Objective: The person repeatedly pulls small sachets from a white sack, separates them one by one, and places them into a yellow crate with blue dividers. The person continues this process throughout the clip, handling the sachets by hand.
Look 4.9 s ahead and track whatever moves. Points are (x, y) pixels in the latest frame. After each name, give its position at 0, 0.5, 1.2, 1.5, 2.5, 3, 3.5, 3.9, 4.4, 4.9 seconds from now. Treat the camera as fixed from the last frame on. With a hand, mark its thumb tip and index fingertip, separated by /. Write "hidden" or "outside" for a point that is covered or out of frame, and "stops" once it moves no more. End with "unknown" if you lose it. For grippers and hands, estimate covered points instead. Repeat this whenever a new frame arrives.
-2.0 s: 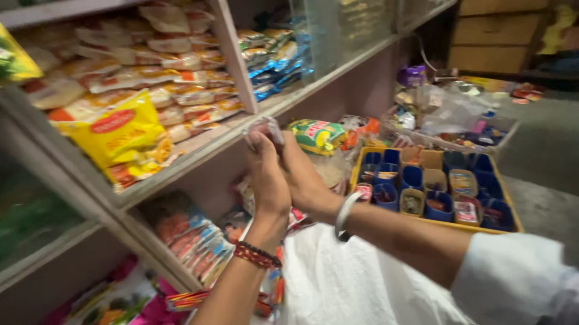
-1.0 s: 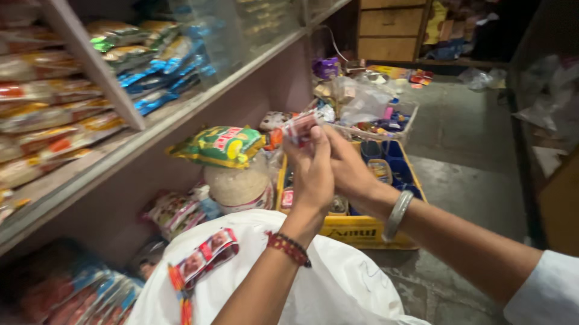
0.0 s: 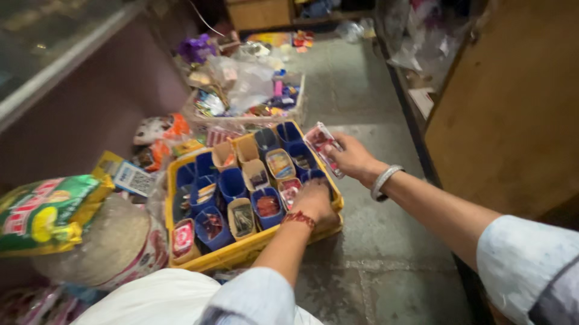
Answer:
stack of red and white sachets: (324, 147) (320, 155) (310, 176) (309, 179) (306, 181) (306, 177) hidden hidden hidden hidden
left hand: (333, 216)/(324, 188) (321, 199)/(313, 178) (329, 215)/(316, 206) (335, 221)/(317, 205) (319, 208)/(321, 193) (317, 224)/(312, 207) (319, 214)/(317, 195) (314, 220)/(312, 207) (308, 220)/(305, 210) (307, 220)/(308, 203)
right hand: (324, 149)/(318, 142) (324, 162)/(320, 153) (322, 172)/(313, 168) (318, 172)/(313, 171) (312, 167)/(311, 166) (312, 174)/(305, 166) (307, 179)/(307, 179) stops

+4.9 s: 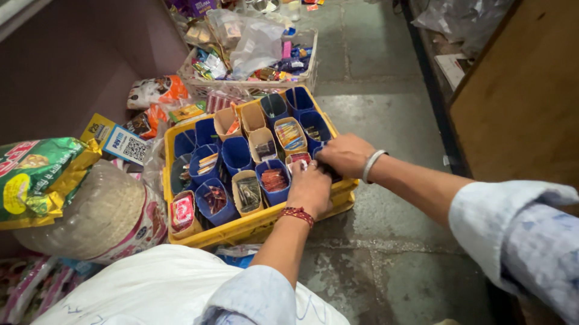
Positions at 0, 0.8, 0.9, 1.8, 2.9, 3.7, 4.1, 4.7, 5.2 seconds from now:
left hand: (325, 201)/(326, 183) (333, 200)/(330, 191) (333, 192)/(333, 185) (208, 258)/(186, 232) outside outside outside outside outside
right hand: (326, 161)/(327, 161) (332, 162)/(336, 162) (331, 163)/(331, 162) (235, 252)/(222, 224) outside outside/(8, 285) outside outside outside

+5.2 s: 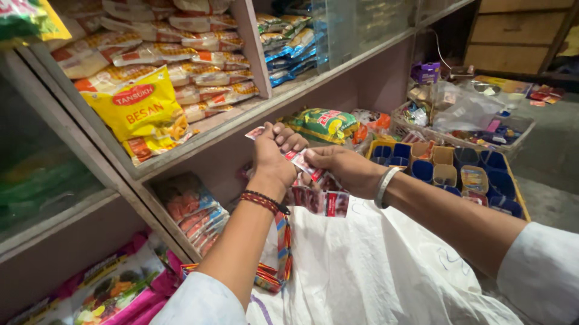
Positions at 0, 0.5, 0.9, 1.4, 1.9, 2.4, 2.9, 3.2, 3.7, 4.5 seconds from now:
strip of red and white sachets: (312, 183) (297, 181) (309, 162) (317, 177) (308, 165) (316, 179) (321, 180) (317, 180) (312, 175) (317, 187)
left hand: (266, 118)/(275, 130) (223, 108)/(230, 122) (314, 149)/(317, 155) (335, 178)/(328, 189) (314, 130)/(312, 116) (283, 105)/(294, 109) (263, 107)/(286, 117) (262, 108)/(277, 113) (253, 108)/(266, 119) (254, 103)/(267, 115)
right hand: (307, 153)/(302, 167) (304, 150)/(294, 163) (302, 133)/(297, 142) (349, 75)/(345, 65) (306, 104)/(290, 97) (291, 151)/(292, 167) (291, 157)/(294, 169) (292, 157)/(296, 171) (296, 141)/(291, 160) (288, 152)/(294, 164)

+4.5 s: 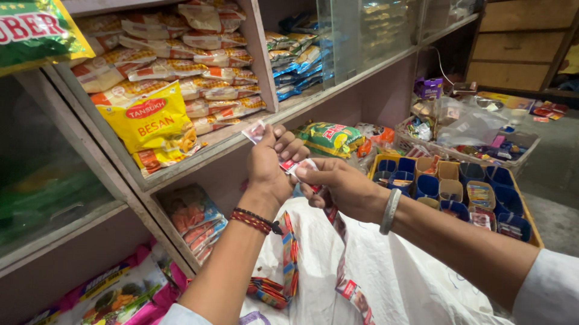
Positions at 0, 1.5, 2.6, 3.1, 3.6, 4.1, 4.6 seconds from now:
strip of red and white sachets: (327, 206) (328, 202) (310, 205) (319, 201) (331, 206) (325, 208) (316, 195)
left hand: (267, 123)/(279, 135) (280, 117)/(288, 130) (247, 122)/(259, 132) (313, 141)/(304, 154) (294, 135)/(307, 144) (271, 130)/(287, 140) (265, 129)/(277, 140)
right hand: (300, 171)/(305, 182) (310, 160)/(301, 172) (300, 156)/(290, 169) (315, 142)/(305, 151) (302, 169)/(300, 182) (305, 171)/(303, 186) (303, 165)/(300, 179)

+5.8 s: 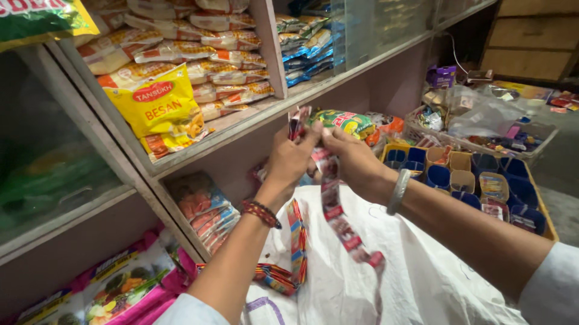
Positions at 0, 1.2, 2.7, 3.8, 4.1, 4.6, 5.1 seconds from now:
strip of red and white sachets: (329, 185) (327, 180) (329, 143) (255, 144) (268, 143) (277, 150) (274, 151)
left hand: (315, 123)/(315, 126) (263, 115)/(278, 127) (318, 96)/(313, 111) (227, 93)/(248, 111) (236, 92)/(259, 106) (236, 98)/(255, 114) (226, 102)/(246, 115)
right hand: (324, 132)/(310, 141) (310, 146)/(306, 165) (324, 105)/(311, 113) (261, 156)/(255, 170) (268, 153)/(269, 167) (288, 146)/(283, 165) (283, 137)/(276, 160)

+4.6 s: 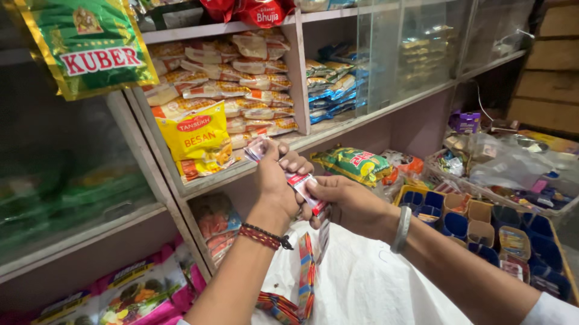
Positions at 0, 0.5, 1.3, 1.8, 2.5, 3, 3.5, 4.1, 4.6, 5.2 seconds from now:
strip of red and white sachets: (299, 184) (297, 185) (321, 181) (313, 183) (300, 183) (268, 172) (295, 162) (294, 171) (311, 191) (308, 172)
left hand: (268, 135)/(282, 150) (258, 138)/(275, 151) (317, 142)/(316, 150) (302, 141)/(315, 157) (273, 137)/(289, 154) (230, 141)/(248, 154) (324, 153)/(304, 169) (303, 159)/(313, 168) (316, 165)/(330, 166) (322, 160)/(321, 180)
right hand: (309, 183)/(304, 199) (306, 174)/(298, 194) (323, 158)/(311, 165) (312, 179)/(310, 193) (313, 183)/(310, 197) (305, 180)/(295, 195) (316, 171)/(303, 169) (323, 161)/(322, 143) (313, 221)/(293, 164) (320, 179)/(326, 138)

